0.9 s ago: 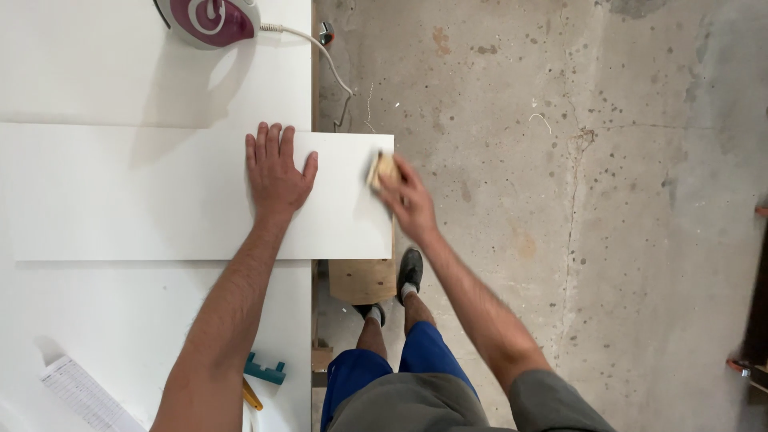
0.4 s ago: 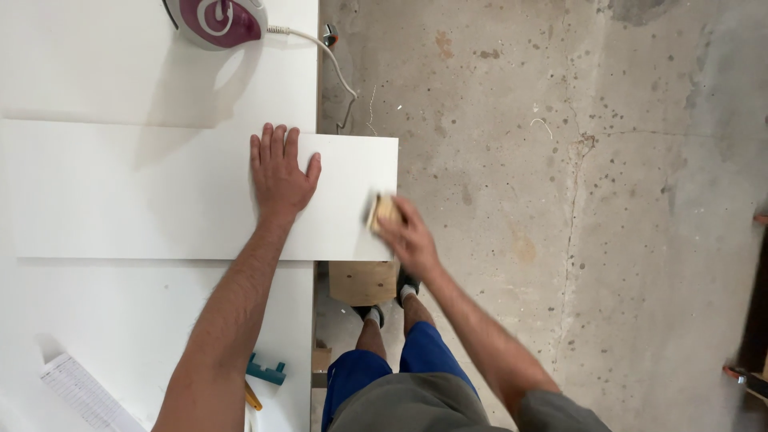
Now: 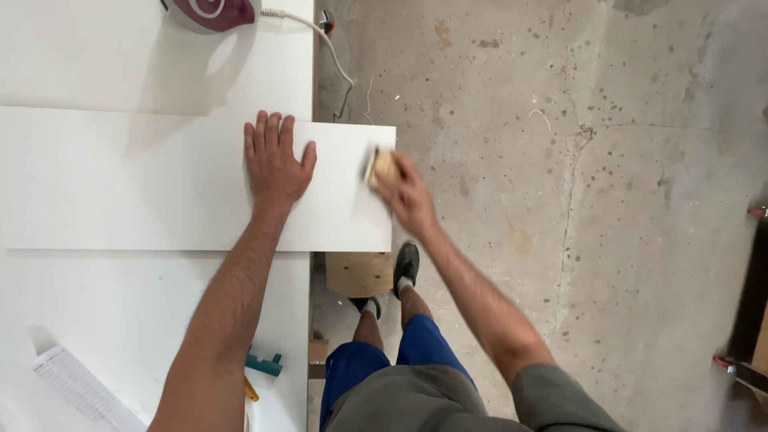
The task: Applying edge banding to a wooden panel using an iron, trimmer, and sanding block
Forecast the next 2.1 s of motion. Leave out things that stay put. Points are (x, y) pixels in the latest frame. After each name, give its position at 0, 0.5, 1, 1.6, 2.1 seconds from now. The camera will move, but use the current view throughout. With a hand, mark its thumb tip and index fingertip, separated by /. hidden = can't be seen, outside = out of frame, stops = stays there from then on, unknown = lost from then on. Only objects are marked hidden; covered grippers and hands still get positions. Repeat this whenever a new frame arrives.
wooden sanding block: (380, 168) (382, 218) (302, 260) (283, 296) (283, 296)
left hand: (314, 141)/(291, 116) (312, 139)/(291, 114) (300, 142)/(281, 111) (254, 194)/(254, 161) (254, 190)/(255, 159)
right hand: (377, 204)/(374, 187) (375, 229)/(374, 213) (308, 273)/(299, 256) (213, 374)/(213, 364) (193, 380)/(200, 381)

